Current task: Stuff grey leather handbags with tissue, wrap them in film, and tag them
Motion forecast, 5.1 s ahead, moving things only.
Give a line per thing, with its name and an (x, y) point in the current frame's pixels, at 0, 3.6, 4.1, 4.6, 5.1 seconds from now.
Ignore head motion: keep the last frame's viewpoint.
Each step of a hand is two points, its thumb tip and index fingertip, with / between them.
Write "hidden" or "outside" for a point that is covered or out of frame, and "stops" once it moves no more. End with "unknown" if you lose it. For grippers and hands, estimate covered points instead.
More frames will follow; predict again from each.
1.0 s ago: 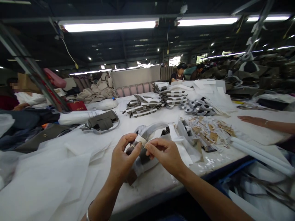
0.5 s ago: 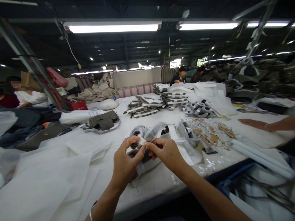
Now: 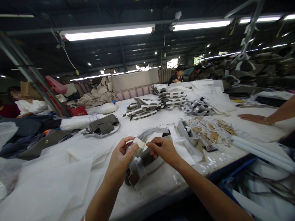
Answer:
grey leather handbag: (145, 162) (129, 117) (143, 161) (137, 175) (141, 169)
left hand: (138, 143)/(135, 139) (106, 84)/(104, 84) (140, 108)/(144, 105) (139, 123)/(137, 118) (127, 190)/(125, 170)

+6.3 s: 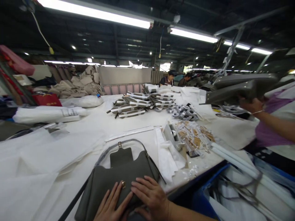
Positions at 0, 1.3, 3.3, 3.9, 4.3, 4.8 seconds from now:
grey leather handbag: (121, 183) (126, 183) (126, 182) (125, 180) (119, 185) (121, 190)
left hand: (123, 204)/(132, 191) (49, 173)/(52, 166) outside outside/(4, 218) (92, 220)/(97, 189) (111, 213)/(124, 195)
right hand: (137, 212)/(131, 189) (141, 195)/(134, 184) (144, 191)/(135, 183) (145, 190)/(134, 183) (145, 188)/(131, 182) (143, 195)/(128, 189)

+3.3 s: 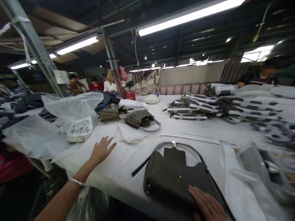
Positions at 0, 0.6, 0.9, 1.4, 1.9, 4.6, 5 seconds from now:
grey leather handbag: (180, 181) (180, 179) (176, 178) (175, 184) (173, 182) (162, 178) (162, 179)
white tissue sheet: hidden hidden hidden hidden (102, 147) (104, 143) (117, 151)
left hand: (114, 144)/(113, 138) (118, 159)/(116, 152) (156, 188)/(162, 169) (165, 196)/(178, 191) (165, 210)/(177, 199) (169, 210)/(173, 193) (167, 212)/(172, 192)
right hand: (199, 206)/(192, 190) (203, 206)/(190, 189) (203, 204)/(187, 186) (200, 209)/(183, 190) (185, 220)/(180, 191) (119, 125)/(122, 125) (130, 133)/(133, 126)

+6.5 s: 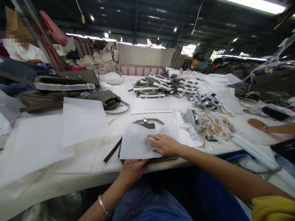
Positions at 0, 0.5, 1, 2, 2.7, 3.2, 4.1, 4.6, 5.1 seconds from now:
grey leather handbag: (147, 147) (149, 146) (150, 146) (150, 145) (150, 145) (149, 144) (148, 136) (149, 134) (147, 137)
white tissue sheet: (144, 142) (146, 145) (149, 146) (149, 145) (149, 144) (149, 144) (148, 135) (149, 134) (147, 138)
left hand: (147, 165)/(151, 155) (145, 166)/(150, 157) (149, 148)/(151, 139) (146, 152)/(150, 144) (146, 152)/(150, 145) (146, 151)/(150, 145) (142, 137)/(142, 131) (144, 131)/(142, 130) (145, 132)/(140, 134)
right hand: (153, 150)/(146, 141) (154, 150)/(147, 141) (155, 150)/(150, 139) (157, 151)/(151, 145) (157, 152)/(150, 148) (157, 149)/(150, 143) (157, 135)/(155, 130) (156, 133)/(158, 134) (153, 135)/(156, 135)

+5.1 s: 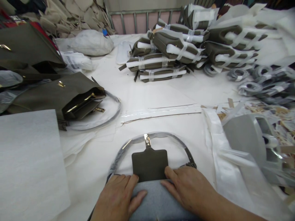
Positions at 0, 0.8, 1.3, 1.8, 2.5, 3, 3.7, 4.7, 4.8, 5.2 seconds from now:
grey leather handbag: (151, 196) outside outside outside outside outside outside hidden hidden hidden
white tissue sheet: (151, 200) outside outside outside outside outside outside hidden hidden hidden
left hand: (145, 191)/(136, 185) outside/(160, 218) outside/(159, 219) outside outside outside outside unknown
right hand: (163, 181)/(169, 178) (164, 184)/(168, 176) (149, 157)/(148, 140) outside outside outside outside/(277, 216) outside outside outside

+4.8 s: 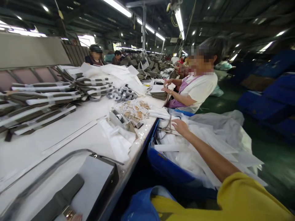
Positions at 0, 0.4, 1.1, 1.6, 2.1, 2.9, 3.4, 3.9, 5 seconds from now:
grey leather handbag: hidden hidden outside outside outside (61, 220) (62, 217) (63, 215) outside
white tissue sheet: hidden hidden outside outside outside (75, 208) (78, 201) (81, 196) outside
strap wrapped in white sleeve: (164, 115) (165, 118) (114, 185) (94, 219) (92, 217) (105, 196) (106, 189) (106, 189) hidden
narrow white tissue sheet: hidden hidden hidden hidden hidden (213, 150) (222, 167) (181, 145) hidden
right hand: (172, 124)/(170, 121) (166, 119)/(167, 118) (136, 161)/(128, 161) (103, 207)/(91, 214) (100, 210)/(82, 218) (126, 180)/(117, 182) (203, 157)/(199, 146) (181, 132)/(176, 131) outside

